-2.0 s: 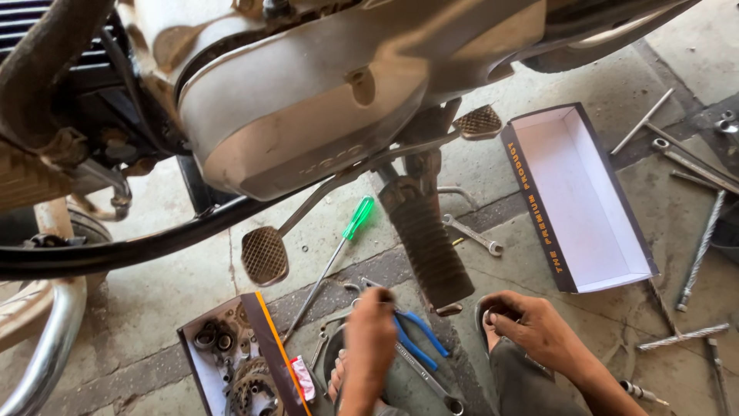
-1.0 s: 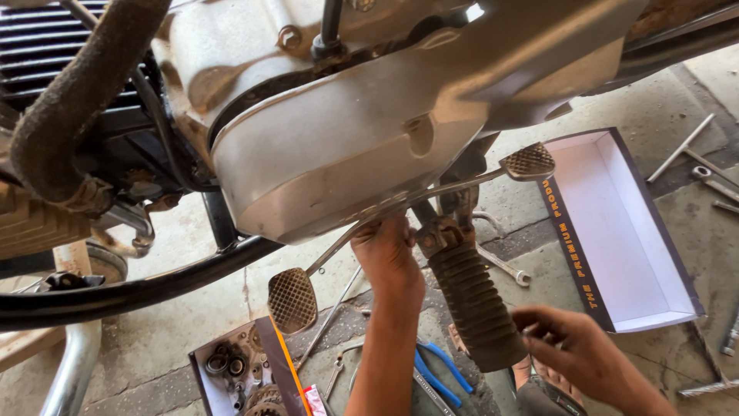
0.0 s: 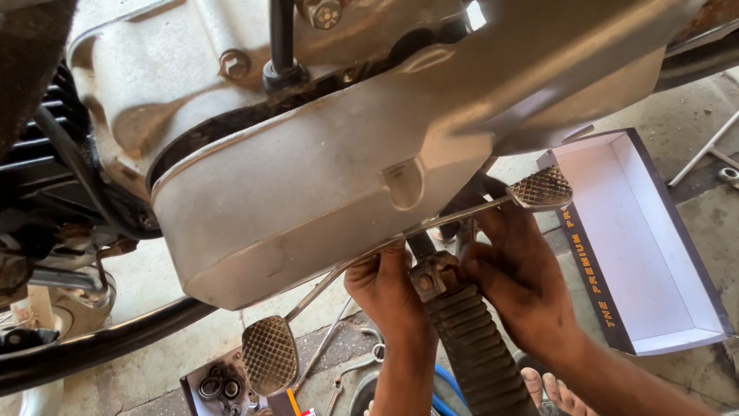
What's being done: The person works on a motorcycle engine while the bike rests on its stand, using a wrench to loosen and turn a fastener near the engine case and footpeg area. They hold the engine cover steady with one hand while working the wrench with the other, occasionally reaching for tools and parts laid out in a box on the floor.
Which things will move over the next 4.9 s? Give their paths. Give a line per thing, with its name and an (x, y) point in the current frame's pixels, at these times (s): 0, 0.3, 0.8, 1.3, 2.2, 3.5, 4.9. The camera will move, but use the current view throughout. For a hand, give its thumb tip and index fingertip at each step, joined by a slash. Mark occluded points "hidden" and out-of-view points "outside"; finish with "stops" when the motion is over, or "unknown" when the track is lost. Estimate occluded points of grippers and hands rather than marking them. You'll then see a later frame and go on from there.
left hand: (396, 228)/(398, 235) (384, 232)/(391, 239) (374, 238)/(382, 236) (395, 232)/(394, 226) (400, 231)/(400, 227) (383, 239)/(385, 235) (380, 239)/(377, 229)
right hand: (476, 270)/(487, 183) (500, 311)/(475, 259) (489, 267)/(442, 229) (468, 257)/(425, 229) (462, 260)/(427, 223) (465, 261)/(413, 227) (458, 263)/(414, 230)

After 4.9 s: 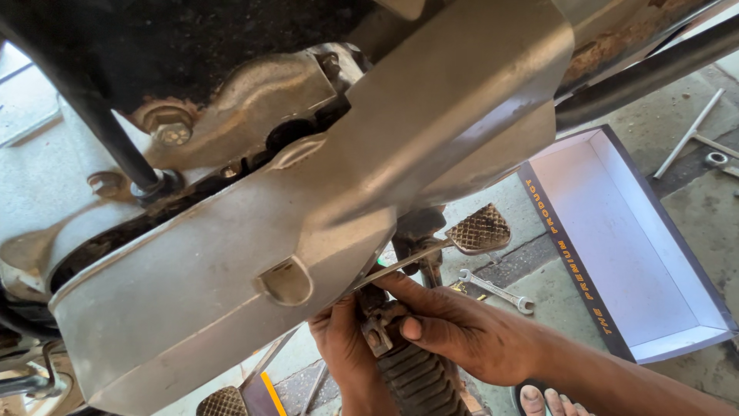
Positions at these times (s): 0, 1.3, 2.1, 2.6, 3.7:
left hand: (345, 284)/(342, 273) (338, 292)/(331, 287) (340, 289)/(335, 290) (333, 292)/(330, 286) (360, 255)/(350, 243)
right hand: (409, 324)/(376, 275) (411, 318)/(368, 258) (398, 316)/(374, 294) (388, 313)/(358, 297) outside/(447, 334)

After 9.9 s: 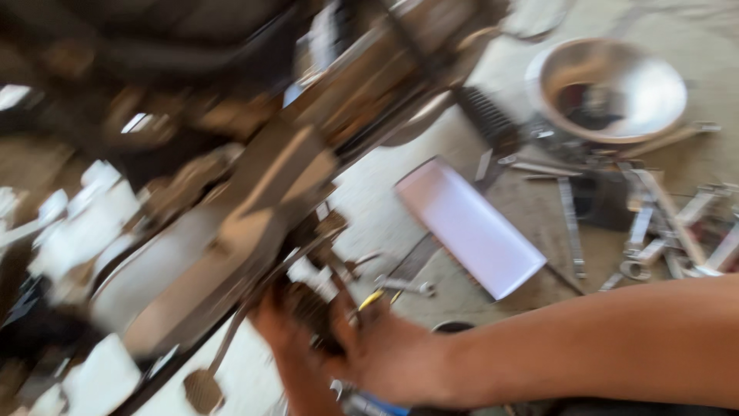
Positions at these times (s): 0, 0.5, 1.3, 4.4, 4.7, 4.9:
left hand: (274, 296)/(263, 285) (275, 276)/(281, 268) (286, 272)/(275, 268) unknown
right hand: (359, 375)/(334, 354) (365, 364)/(323, 345) (371, 354)/(329, 334) (411, 339)/(418, 326) (406, 292)/(418, 265) (407, 294)/(416, 278)

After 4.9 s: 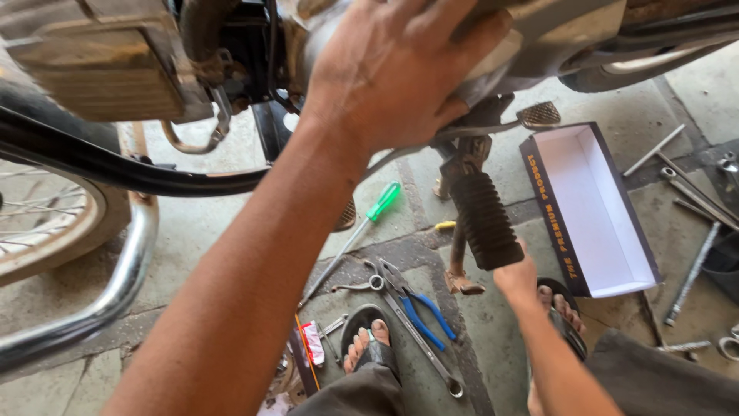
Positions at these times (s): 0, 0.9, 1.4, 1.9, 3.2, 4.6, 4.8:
small silver open-end wrench: hidden (414, 186) (418, 182) (422, 178) (363, 295) stops
left hand: (466, 104)/(499, 18) (467, 101)/(498, 21) (467, 107)/(493, 26) (463, 95)/(500, 21) (463, 102)/(491, 15) (423, 155)/(421, 150) (425, 151)/(421, 146)
right hand: (486, 242)/(500, 233) (422, 189)/(399, 204) (429, 127)/(411, 129) (434, 193)/(416, 216) (451, 259)/(451, 256) (494, 111)/(481, 111) (494, 111)/(481, 111)

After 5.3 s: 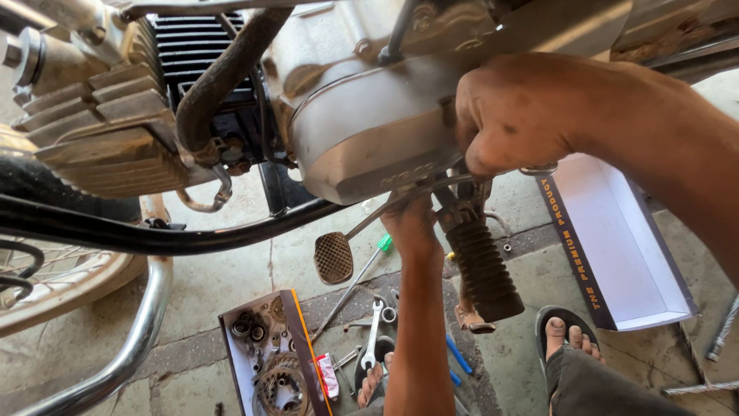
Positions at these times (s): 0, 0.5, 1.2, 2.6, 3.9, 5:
right hand: (486, 166)/(475, 155) (490, 167)/(480, 162) (491, 166)/(484, 166) (492, 164)/(486, 164) (493, 162)/(488, 166) (493, 164)/(492, 168)

